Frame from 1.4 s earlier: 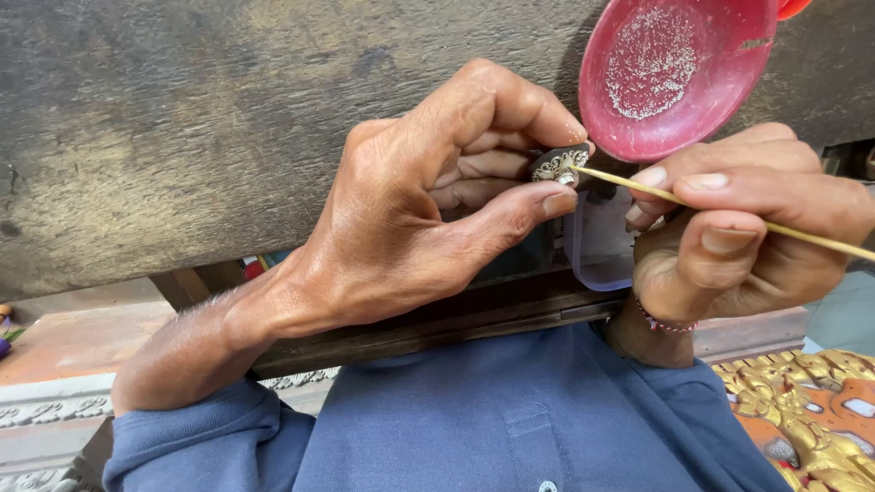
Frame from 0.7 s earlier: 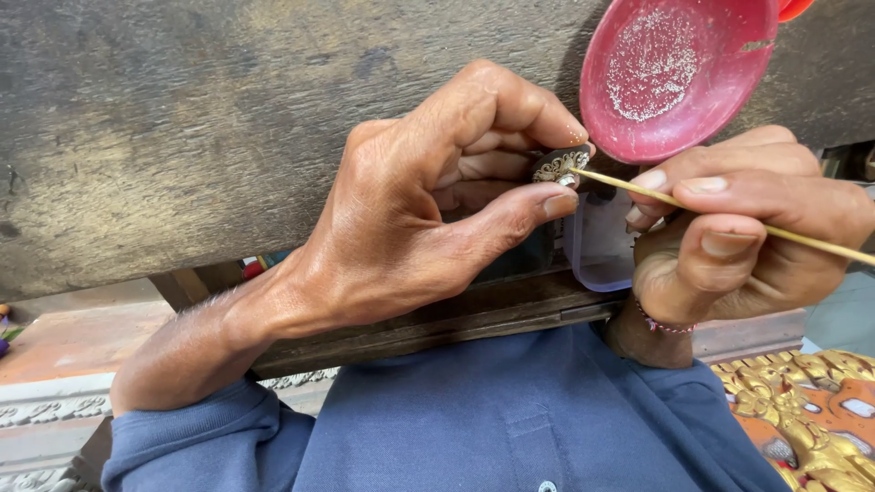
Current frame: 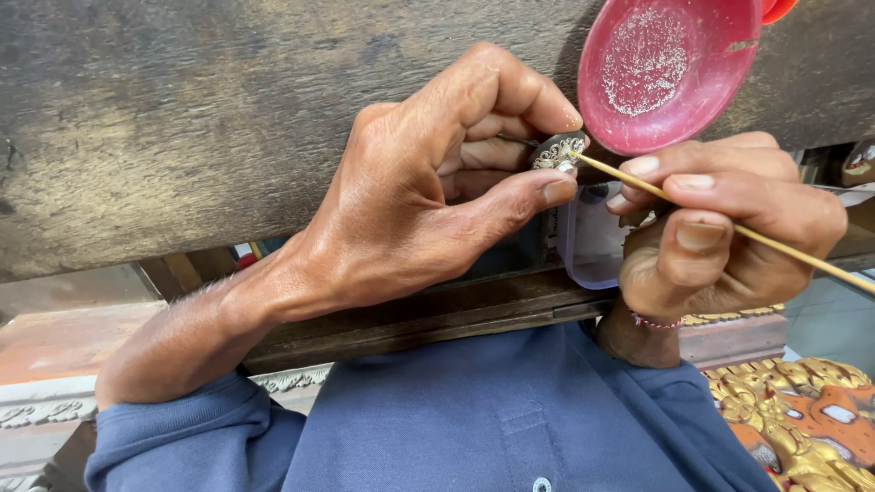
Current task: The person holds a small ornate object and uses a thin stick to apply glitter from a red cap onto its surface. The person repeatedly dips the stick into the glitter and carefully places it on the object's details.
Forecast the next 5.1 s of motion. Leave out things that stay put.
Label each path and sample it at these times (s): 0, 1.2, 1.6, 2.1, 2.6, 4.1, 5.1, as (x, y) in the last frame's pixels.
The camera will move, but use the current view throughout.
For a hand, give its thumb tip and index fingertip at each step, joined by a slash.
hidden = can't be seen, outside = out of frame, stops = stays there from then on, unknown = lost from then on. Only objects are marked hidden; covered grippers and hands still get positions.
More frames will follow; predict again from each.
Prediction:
small ornate silver piece on dark base: (558, 153) (557, 149) (558, 148) (559, 146) (561, 151) (558, 149) (587, 151)
thin wooden stick: (725, 221) (719, 213) (718, 212) (719, 211) (732, 236) (719, 230) (763, 209)
left hand: (573, 189)/(560, 131) (570, 186)/(562, 126) (572, 182)/(566, 124) (568, 182)/(567, 123) (574, 188)/(565, 129) (570, 186)/(567, 126) (583, 191)/(581, 128)
right hand: (712, 199)/(704, 191) (705, 197)/(703, 189) (708, 197)/(701, 187) (708, 195)/(702, 186) (716, 217)/(709, 203) (698, 218)/(694, 201) (776, 204)/(749, 181)

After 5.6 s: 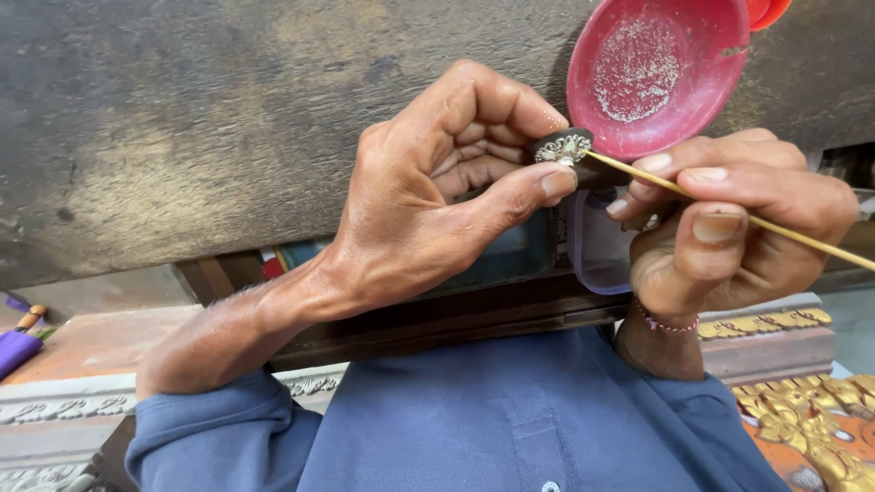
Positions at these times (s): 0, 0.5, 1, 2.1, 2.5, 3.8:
thin wooden stick: (730, 209) (775, 225) (757, 215) (752, 214) stops
right hand: (726, 195)/(711, 180) (749, 207)/(727, 190) (739, 200)/(720, 182) (732, 198)/(712, 185) stops

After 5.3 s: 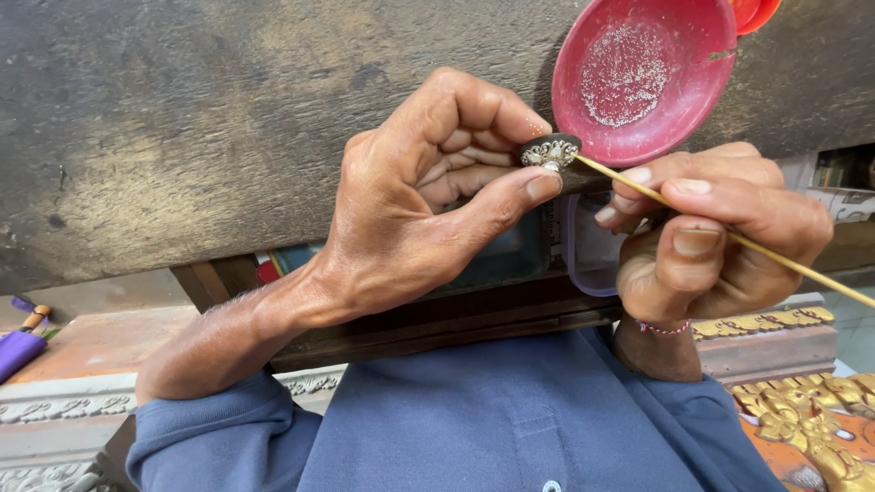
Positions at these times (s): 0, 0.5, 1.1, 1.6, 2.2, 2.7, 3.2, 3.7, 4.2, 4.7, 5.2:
small ornate silver piece on dark base: (550, 152) (540, 153) (533, 154) stops
thin wooden stick: (725, 228) (715, 242) (701, 246) (698, 244) (695, 242) (698, 244) (696, 243) stops
right hand: (702, 212)/(691, 192) (688, 218)/(677, 197) (663, 224)/(662, 204) (656, 224)/(661, 203) stops

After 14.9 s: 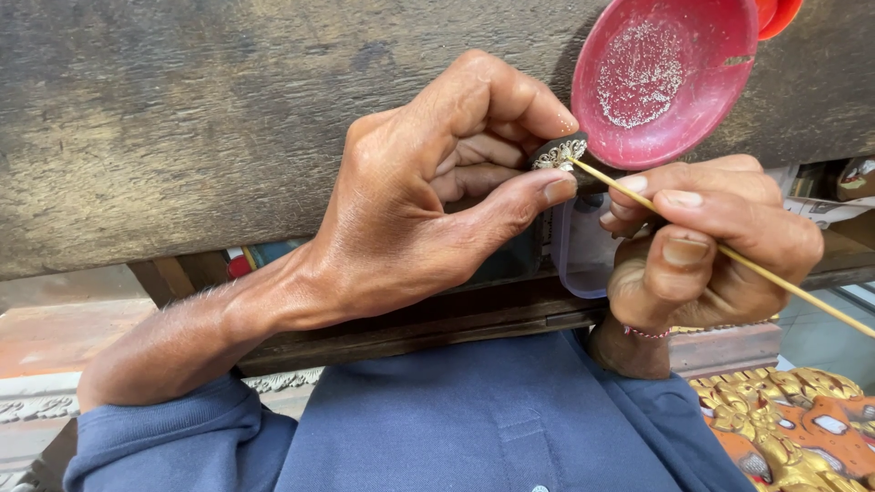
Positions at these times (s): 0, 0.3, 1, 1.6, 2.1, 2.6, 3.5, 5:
thin wooden stick: (723, 249) (722, 253) (721, 247) (719, 247) (719, 246) (742, 254) (741, 258) (728, 259)
right hand: (690, 222)/(691, 208) (687, 229)/(694, 211) (689, 225)/(690, 211) (689, 224)/(690, 210) (687, 222)/(689, 207) (710, 228)/(709, 206) (708, 228)/(700, 213) (687, 224)/(681, 209)

